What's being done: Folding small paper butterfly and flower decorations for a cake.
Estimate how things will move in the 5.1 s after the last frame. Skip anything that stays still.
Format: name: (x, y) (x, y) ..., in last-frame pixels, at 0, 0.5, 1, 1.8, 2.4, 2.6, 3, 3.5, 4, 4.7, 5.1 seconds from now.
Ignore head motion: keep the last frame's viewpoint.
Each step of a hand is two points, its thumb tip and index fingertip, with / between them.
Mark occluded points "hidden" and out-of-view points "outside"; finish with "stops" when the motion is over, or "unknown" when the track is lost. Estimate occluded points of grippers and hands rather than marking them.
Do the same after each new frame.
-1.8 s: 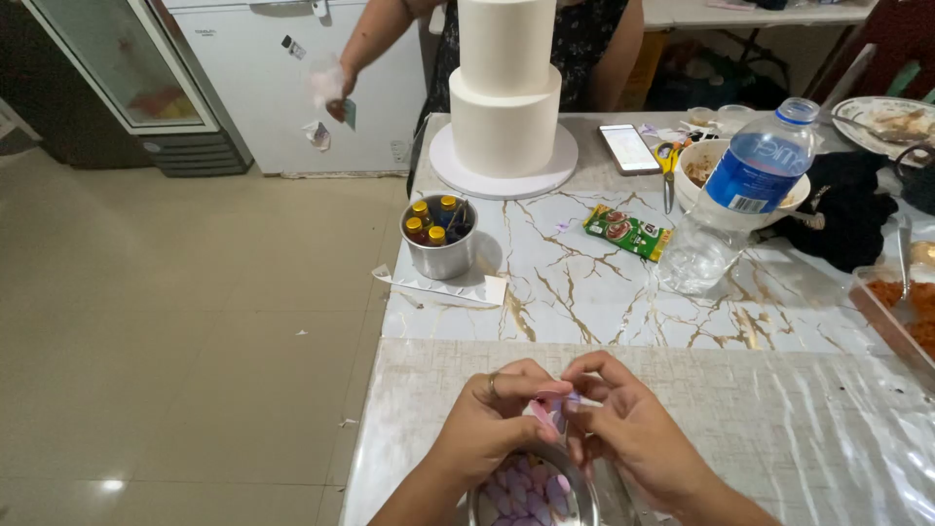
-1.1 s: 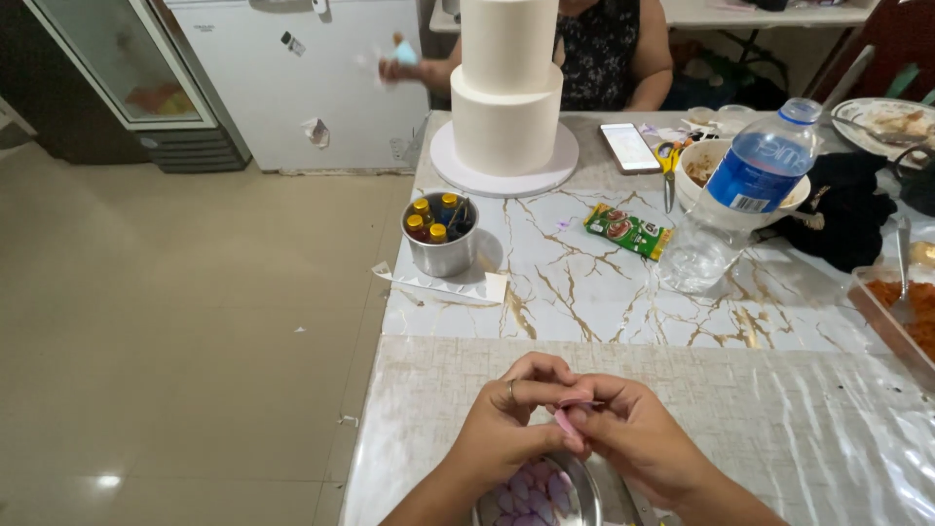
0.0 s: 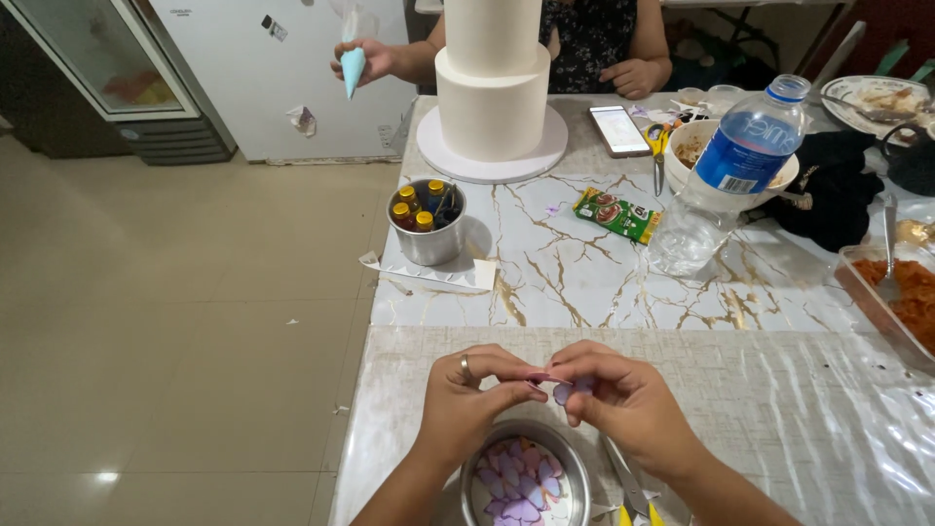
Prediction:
left hand: (532, 392)/(538, 377) (537, 388)/(541, 379) (542, 392)/(545, 384) (543, 389)/(524, 339) (546, 390)/(513, 358) (546, 389)/(507, 359) (542, 391)/(506, 371) (544, 392)/(524, 374) (540, 394)/(504, 374) (544, 393)/(498, 390) (543, 393)/(496, 388)
right hand: (569, 402)/(555, 380) (560, 401)/(560, 377) (563, 402)/(564, 381) (572, 398)/(569, 383) (573, 392)/(570, 385) (570, 391)/(568, 385) (575, 388)/(566, 386) (576, 382)/(567, 380) (556, 401)/(559, 387) (561, 391)/(568, 386) (563, 390)/(567, 386)

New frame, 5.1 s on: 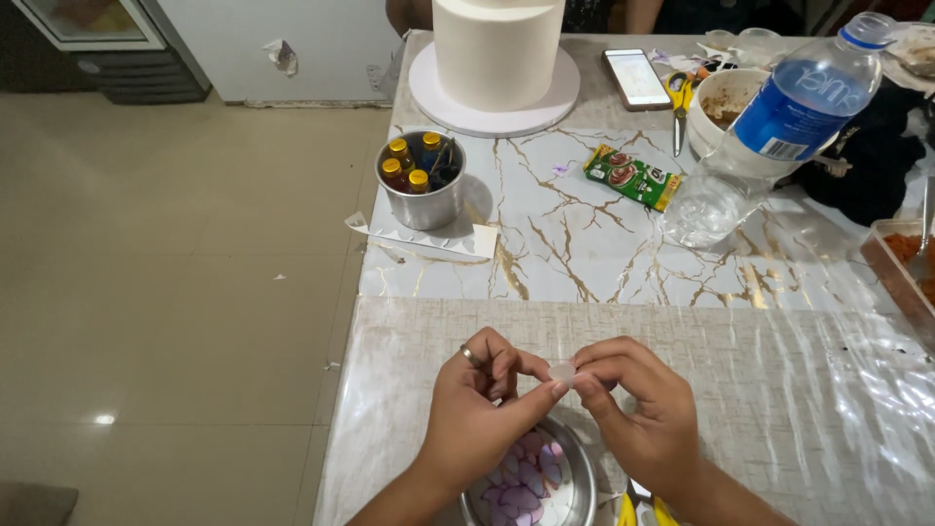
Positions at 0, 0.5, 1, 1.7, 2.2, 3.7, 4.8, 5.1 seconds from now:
pink paper butterfly: (562, 373) (560, 376) (493, 471) stops
left hand: (555, 388)/(502, 380) (550, 395)/(510, 333) (491, 341)/(498, 329) (495, 339)/(487, 341) (530, 387)/(526, 372) (542, 399)/(541, 388) (534, 394)/(537, 365) (537, 387)/(541, 363)
right hand: (578, 384)/(582, 380) (575, 388)/(579, 380) (549, 483)/(528, 426) (530, 494)/(522, 479) (571, 394)/(564, 323) (576, 407)/(561, 384) (559, 407)/(563, 356) (556, 407)/(560, 350)

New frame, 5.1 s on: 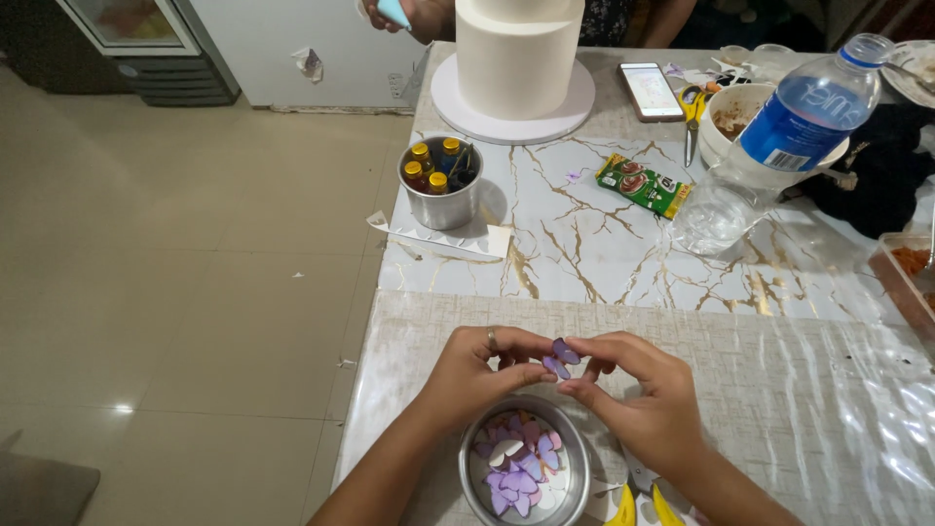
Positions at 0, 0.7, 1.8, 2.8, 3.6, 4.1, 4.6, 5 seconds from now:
purple paper butterfly: (560, 359) (578, 353) hidden hidden hidden hidden hidden hidden
purple paper butterfly: hidden hidden hidden (572, 388) (566, 368) (565, 366) stops
left hand: (545, 377)/(550, 354) (544, 352)/(554, 344) (486, 315)/(488, 296) (561, 389)/(565, 381) (554, 381)/(563, 367) (549, 369)/(560, 362) stops
right hand: (563, 394)/(568, 341) (594, 355)/(580, 347) (535, 483)/(537, 439) (593, 387)/(579, 379) (570, 382)/(575, 372) (576, 387)/(580, 370) (576, 383)/(584, 364) (575, 383)/(583, 359)

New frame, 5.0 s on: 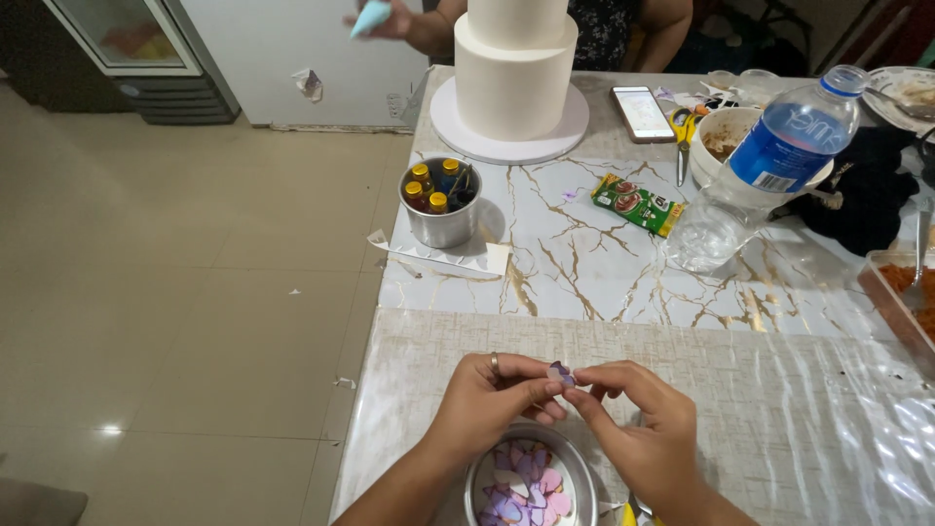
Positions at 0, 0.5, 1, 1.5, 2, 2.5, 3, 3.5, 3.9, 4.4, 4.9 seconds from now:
purple paper butterfly: (561, 376) (563, 372) (530, 436) hidden hidden hidden hidden hidden hidden hidden hidden
purple paper butterfly: hidden hidden hidden hidden hidden hidden (578, 388) (562, 414) (562, 408) (562, 412) (526, 431)
left hand: (550, 380)/(562, 378) (550, 384)/(564, 375) (473, 320)/(485, 293) (464, 323)/(483, 311) (470, 328)/(492, 317) (482, 335)/(505, 331) (570, 438)/(582, 374) (563, 423)/(569, 392) (558, 424)/(561, 392) (554, 422)/(562, 395) (475, 423)/(469, 316)
right hand: (573, 399)/(580, 375) (580, 395)/(580, 376) (551, 438)/(555, 424) (544, 493)/(530, 451) (517, 488)/(507, 447) (526, 470)/(527, 456) (592, 399)/(597, 407) (573, 416)/(566, 424) (577, 432)/(579, 399) (581, 420)/(590, 395) (564, 455)/(553, 435)

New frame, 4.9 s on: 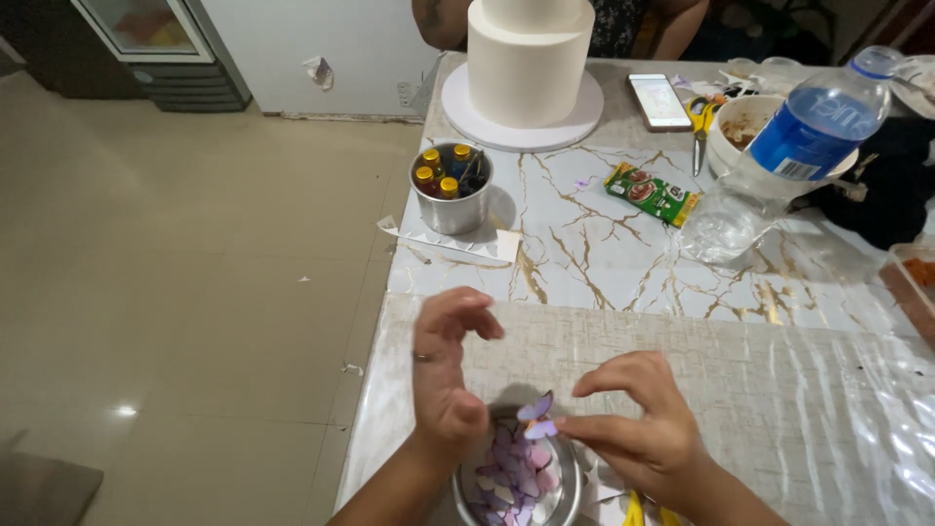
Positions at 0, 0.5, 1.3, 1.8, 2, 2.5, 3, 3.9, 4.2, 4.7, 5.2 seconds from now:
purple paper butterfly: hidden hidden hidden hidden hidden (577, 399) (580, 397) (574, 391) (574, 390) (579, 371) (541, 412)
left hand: (488, 407)/(482, 300) (428, 360)/(448, 304) (471, 366)/(472, 312) (477, 353)/(481, 315) (483, 347)/(485, 317) (544, 376)/(580, 378) (557, 402)/(573, 387) (557, 394)/(565, 380) (557, 390)/(564, 376) (534, 343)/(540, 316) (470, 314)/(499, 310)
right hand: (576, 443)/(566, 423) (515, 497)/(488, 460) (528, 493)/(521, 450) (547, 475)/(553, 469) (558, 469)/(560, 457) (591, 409)/(585, 412) (593, 402)/(603, 401) (587, 407)/(588, 396) (588, 406)/(588, 395) (589, 386)/(597, 379) (564, 428)/(570, 424)

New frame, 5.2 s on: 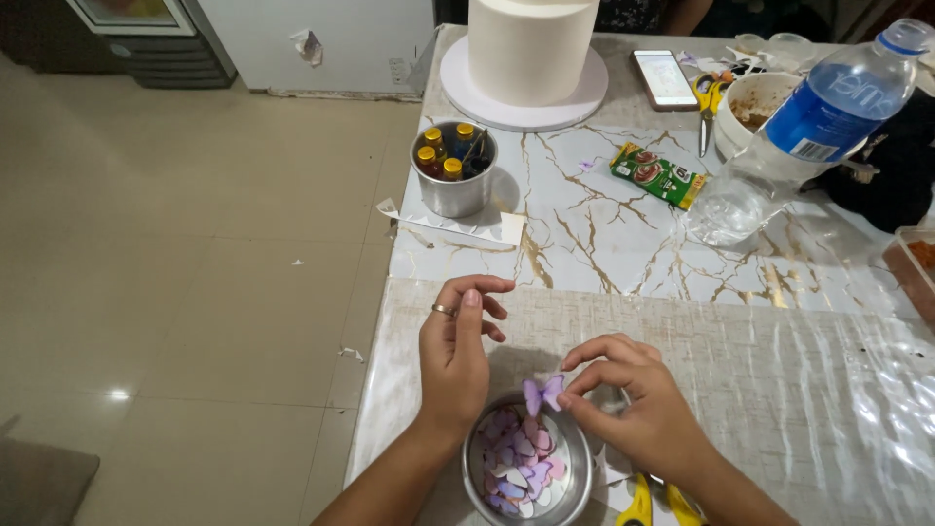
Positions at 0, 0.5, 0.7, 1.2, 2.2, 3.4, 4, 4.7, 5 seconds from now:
purple paper butterfly: (544, 393) (535, 410) (602, 361) (580, 382) (545, 410) hidden hidden hidden hidden
left hand: (472, 295)/(502, 290) (495, 303)/(509, 299) (550, 350)/(561, 331) (569, 393)/(571, 379) (512, 326)/(509, 277) (509, 325)/(522, 302) (571, 388)/(583, 370) (565, 383)/(568, 376) (565, 383)/(568, 376)
right hand: (567, 409)/(573, 405) (559, 419)/(561, 415) (608, 374)/(611, 365) (587, 397)/(593, 379) (561, 420)/(570, 412) (555, 433)/(557, 424) (610, 373)/(608, 365) (589, 397)/(595, 385) (590, 399)/(597, 384)

